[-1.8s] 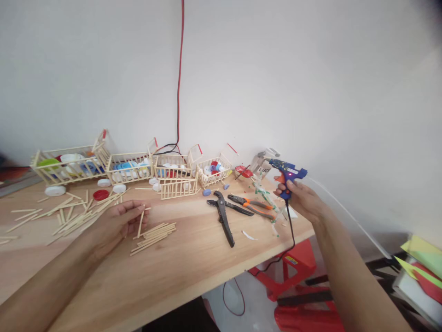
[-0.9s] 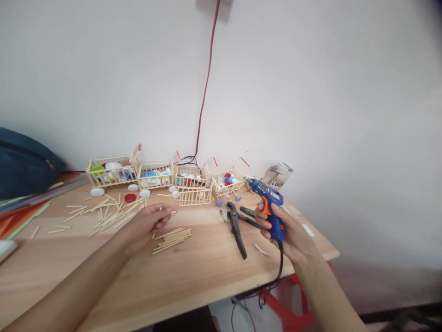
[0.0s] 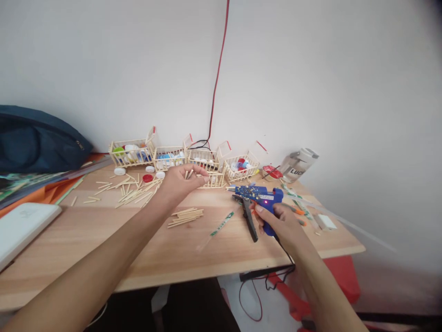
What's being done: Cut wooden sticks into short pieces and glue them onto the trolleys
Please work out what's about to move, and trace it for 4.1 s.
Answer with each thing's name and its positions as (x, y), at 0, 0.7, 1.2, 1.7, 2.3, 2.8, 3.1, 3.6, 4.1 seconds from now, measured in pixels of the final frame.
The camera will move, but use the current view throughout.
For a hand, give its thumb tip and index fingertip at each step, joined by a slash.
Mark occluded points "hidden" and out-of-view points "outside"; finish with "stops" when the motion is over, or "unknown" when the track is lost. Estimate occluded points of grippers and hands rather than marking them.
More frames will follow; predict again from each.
blue hot glue gun: (261, 198) (245, 198) (246, 198) (249, 199) (308, 190) (331, 198) (330, 196) (340, 195) (330, 190)
black cutting pliers: (249, 219) (249, 219) (249, 219) (249, 219) (249, 219) (249, 219) (249, 219) (262, 201) (268, 201)
short wooden stick: (202, 173) (210, 190) (195, 174) (119, 183) (151, 180) hidden hidden hidden hidden
left hand: (210, 180)/(207, 178) (213, 193)/(215, 193) (206, 180)/(204, 180) (137, 188)/(134, 190) (164, 186)/(161, 187) (259, 182)/(262, 179) (249, 200)/(247, 203) (264, 225)/(257, 224) (275, 223)/(269, 223)
right hand: (255, 206)/(262, 224) (238, 208)/(248, 221) (239, 207)/(249, 221) (240, 207)/(238, 205) (291, 194)/(291, 191) (316, 203)/(310, 196) (315, 202)/(310, 196) (321, 200)/(318, 193) (313, 195)/(307, 190)

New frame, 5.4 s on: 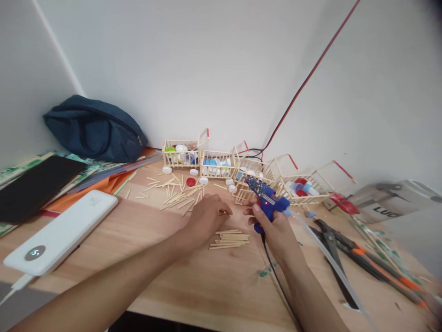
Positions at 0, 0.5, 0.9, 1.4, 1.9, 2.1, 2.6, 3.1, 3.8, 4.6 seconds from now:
blue hot glue gun: (267, 198) (270, 202) (273, 201) (274, 203) (283, 207) (281, 207) (278, 207) (272, 206) (288, 206) (276, 208)
short wooden stick: hidden (204, 197) (193, 216) (189, 204) (221, 202) (223, 202) (229, 203) (221, 199) (223, 199) (225, 200)
short wooden stick: hidden (223, 218) (223, 218) (223, 218) (223, 218) (226, 219) (240, 213) (237, 218) stops
left hand: (226, 214)/(231, 216) (212, 202)/(213, 188) (200, 203)/(204, 199) (188, 196)/(193, 198) (218, 207)/(223, 204) (220, 215)/(223, 218) (241, 212)/(238, 214) (224, 204)/(231, 200) (234, 217)/(232, 221) (238, 207)/(234, 208)
right hand: (252, 205)/(250, 203) (257, 207)/(252, 204) (260, 207)/(254, 206) (257, 213)/(254, 206) (266, 212)/(263, 211) (265, 210)/(261, 210) (261, 212)/(257, 211) (255, 213)/(252, 213) (270, 210)/(266, 209) (261, 214)/(256, 217)

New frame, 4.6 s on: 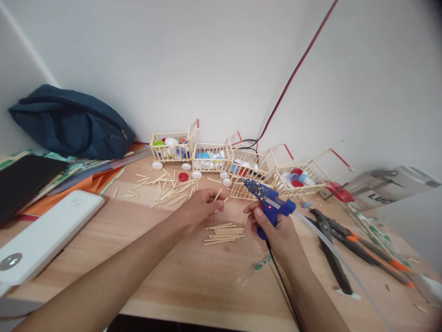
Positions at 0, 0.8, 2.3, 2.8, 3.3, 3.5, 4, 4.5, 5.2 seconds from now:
blue hot glue gun: (270, 201) (261, 205) (270, 203) (265, 204) (260, 206) (260, 206) stops
short wooden stick: (218, 195) (214, 199) (227, 202) (224, 199) (216, 199) stops
left hand: (230, 202)/(227, 203) (223, 192)/(222, 198) (233, 207)/(227, 214) (221, 202)/(226, 207) (227, 192)/(223, 198) (227, 192)/(225, 197) (224, 190)/(225, 195) (227, 192)/(224, 198) (228, 190)/(226, 199)
right hand: (255, 208)/(250, 211) (247, 215)/(244, 220) (255, 208)/(251, 215) (252, 209)/(248, 218) (248, 213)/(245, 222) stops

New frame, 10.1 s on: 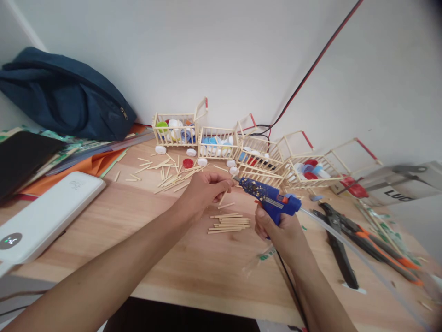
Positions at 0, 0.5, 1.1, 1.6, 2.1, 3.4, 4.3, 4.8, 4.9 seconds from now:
blue hot glue gun: (272, 199) (275, 200) (274, 200) (274, 200) (274, 199) (282, 198) (302, 198) (281, 199) (282, 200)
left hand: (239, 181)/(234, 187) (236, 180)/(232, 189) (237, 181)/(235, 187) (237, 180)/(234, 189) (238, 181)/(233, 189) (236, 178)/(232, 185) (225, 201)/(226, 205) (233, 186)/(229, 196) (232, 187)/(227, 196)
right hand: (256, 208)/(259, 217) (257, 207)/(260, 217) (257, 207)/(262, 219) (256, 207)/(259, 217) (258, 207)/(260, 216) (264, 204)/(265, 210) (266, 200)/(268, 198) (260, 204)/(263, 199) (266, 211)/(270, 203)

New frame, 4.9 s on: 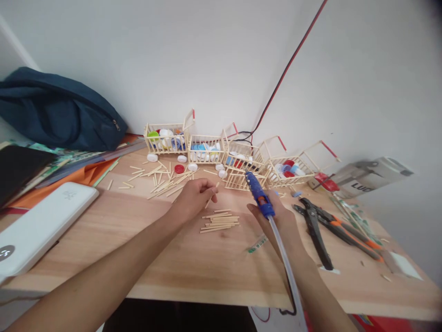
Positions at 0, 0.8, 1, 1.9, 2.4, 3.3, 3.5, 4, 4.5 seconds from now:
blue hot glue gun: (259, 195) (284, 221) stops
short wooden stick: (212, 196) (213, 191) (211, 191) (215, 183) (218, 184) stops
short wooden stick: (222, 210) (222, 210) (222, 210) (232, 180) (228, 183) stops
left hand: (221, 188)/(217, 197) (221, 183)/(218, 189) (220, 182)/(218, 188) (225, 178)/(221, 185) (226, 181)/(223, 188) stops
right hand: (252, 208)/(255, 200) (295, 227)/(287, 211) (261, 210)/(253, 208) (237, 184)/(237, 188) (236, 185)/(238, 194) (234, 184)/(237, 194) stops

